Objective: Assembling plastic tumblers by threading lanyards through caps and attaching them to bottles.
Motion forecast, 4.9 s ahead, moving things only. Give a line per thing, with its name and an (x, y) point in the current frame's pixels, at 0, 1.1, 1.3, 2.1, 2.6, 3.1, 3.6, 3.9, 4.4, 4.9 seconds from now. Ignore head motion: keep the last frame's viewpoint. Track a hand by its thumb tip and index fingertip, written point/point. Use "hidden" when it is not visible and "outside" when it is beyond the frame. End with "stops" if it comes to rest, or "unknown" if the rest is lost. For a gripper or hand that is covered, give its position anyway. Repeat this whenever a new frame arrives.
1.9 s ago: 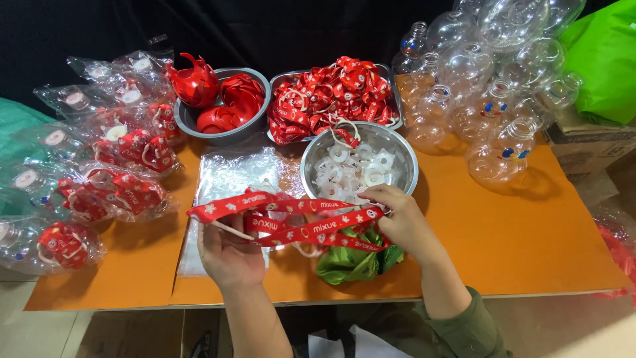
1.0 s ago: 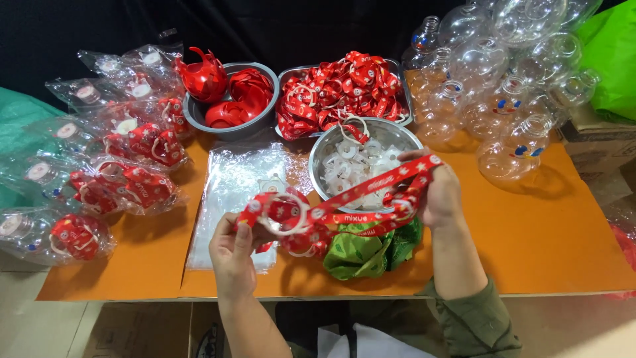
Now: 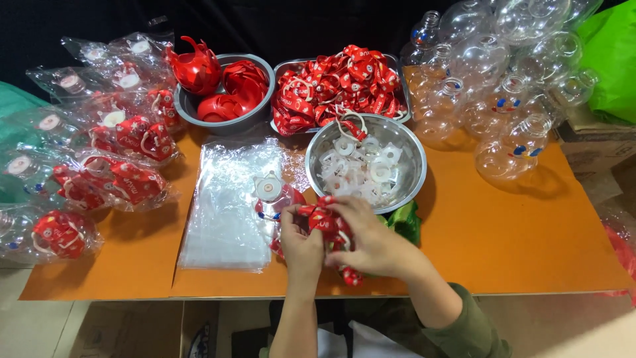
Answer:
red lanyard with white rings: (310, 227) (304, 234) (302, 234) (304, 234) (324, 249) (348, 256) (371, 270) (358, 266) (341, 269) (333, 248)
red lanyard with white rings: (343, 244) (338, 103) (338, 105) (332, 97) hidden hidden hidden hidden hidden hidden
left hand: (321, 225)/(307, 216) (346, 218)/(344, 220) (346, 218)/(344, 221) (347, 223)/(346, 225) (366, 275)/(365, 273) (328, 265)/(367, 287) (285, 264)/(289, 226) (265, 273)/(276, 218) (348, 274)/(327, 203) (291, 241)/(258, 192)
right hand: (325, 266)/(328, 209) (332, 84)/(339, 58) (322, 123)/(338, 94) (335, 98)/(340, 72) (353, 271)/(322, 234) (371, 244)/(354, 246) (437, 234)/(420, 261) (407, 258)/(400, 237) (342, 279)/(362, 202) (381, 257)/(383, 206)

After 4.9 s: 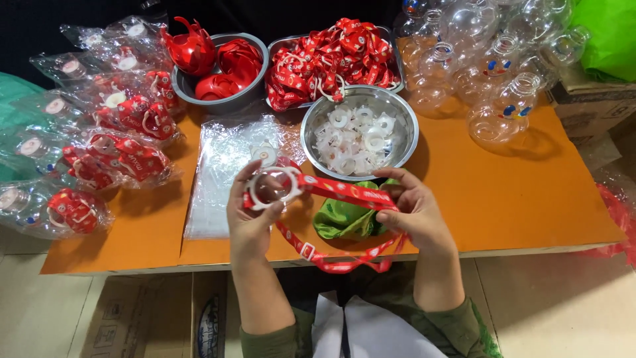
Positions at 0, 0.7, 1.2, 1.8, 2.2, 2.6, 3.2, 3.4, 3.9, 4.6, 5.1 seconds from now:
red lanyard with white rings: (328, 211) (313, 194) (318, 203) (349, 214) (339, 213) (344, 212) (335, 207) (340, 210) (324, 207) (302, 203) (330, 215)
left hand: (286, 204)/(254, 159) (201, 201)/(194, 175) (240, 196)/(238, 174) (316, 205)/(313, 177) (304, 204)/(305, 183) (321, 203)/(322, 188) (311, 202)/(315, 196) (319, 202)/(323, 195) (288, 179)/(316, 154) (258, 155)/(282, 147) (319, 192)/(325, 165)
right hand: (374, 218)/(376, 171) (404, 189)/(411, 160) (384, 215)/(389, 173) (371, 193)/(354, 169) (352, 197)/(346, 175) (361, 197)/(336, 182) (342, 203)/(341, 180) (349, 196)/(335, 190) (334, 208)/(328, 207) (323, 227)/(312, 217) (340, 173)/(333, 171)

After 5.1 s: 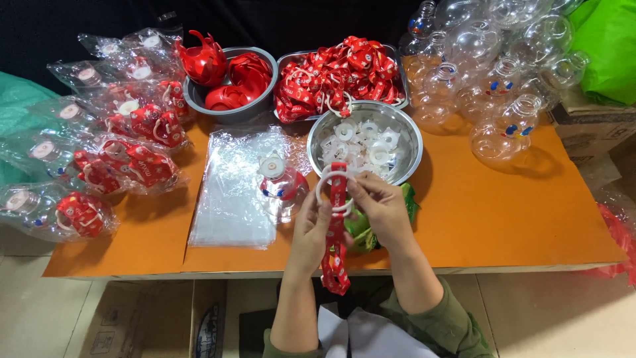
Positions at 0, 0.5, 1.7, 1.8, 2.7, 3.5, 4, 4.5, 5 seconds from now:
red lanyard with white rings: (336, 224) (343, 207) (333, 214) (332, 215) (338, 246) (338, 243) (345, 237) (345, 232) (343, 220)
left hand: (327, 200)/(332, 174) (347, 220)/(359, 240) (330, 208)/(346, 213) (330, 208)/(343, 210) (329, 211)/(338, 196) (331, 216)/(344, 197) (341, 218)/(348, 203) (349, 223)/(354, 217) (352, 219)/(357, 225)
right hand: (347, 183)/(339, 181) (359, 149)/(350, 155) (345, 170)/(337, 170) (347, 170)/(340, 171) (350, 229)/(345, 230) (355, 220)/(352, 200) (346, 211)/(350, 196) (351, 189)/(349, 185) (344, 174)/(344, 174)

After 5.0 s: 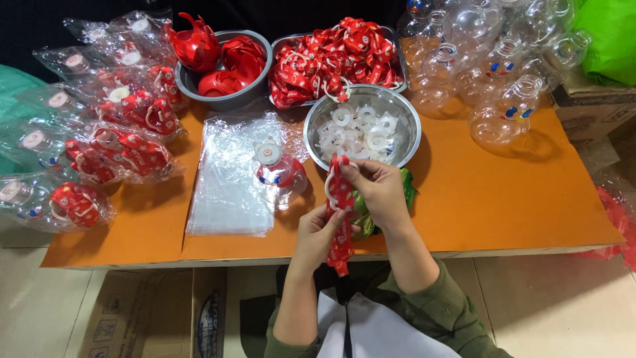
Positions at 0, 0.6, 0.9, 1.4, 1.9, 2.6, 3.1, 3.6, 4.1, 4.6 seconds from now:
red lanyard with white rings: (340, 211) (344, 192) (344, 182) (341, 183) (335, 189) (345, 182) (333, 191) (336, 197) (337, 205) (342, 207)
left hand: (349, 210)/(354, 216) (351, 225)/(351, 219) (333, 231)/(334, 225) (307, 233)/(304, 221) (293, 250)/(302, 245) (320, 240)/(309, 222) (338, 197)/(342, 201) (337, 203)/(344, 207) (333, 202)/(342, 195) (344, 208)/(354, 210)
right hand: (341, 164)/(341, 164) (350, 125)/(349, 128) (361, 119)/(361, 123) (368, 136)/(367, 132) (372, 137)/(373, 134) (364, 140)/(361, 136) (338, 166)/(334, 159) (340, 175)/(339, 165) (337, 176)/(338, 164) (336, 178)/(340, 160)

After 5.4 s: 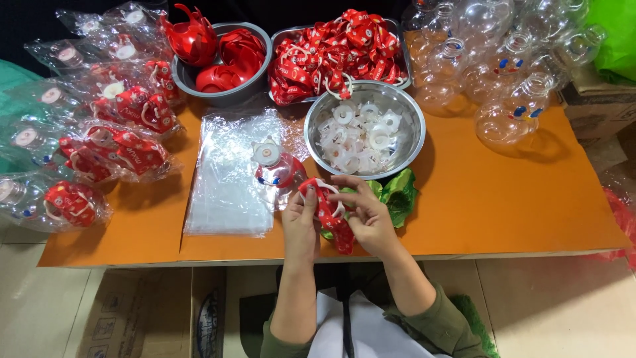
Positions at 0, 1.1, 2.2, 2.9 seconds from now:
red lanyard with white rings: (328, 211) (337, 205) (310, 194) (327, 203)
left hand: (313, 190)/(320, 182) (331, 193)/(341, 193) (293, 184)/(302, 174) (323, 193)/(337, 196)
right hand: (346, 212)/(325, 200) (335, 207)/(336, 196) (335, 219)/(331, 213) (332, 218)/(334, 206)

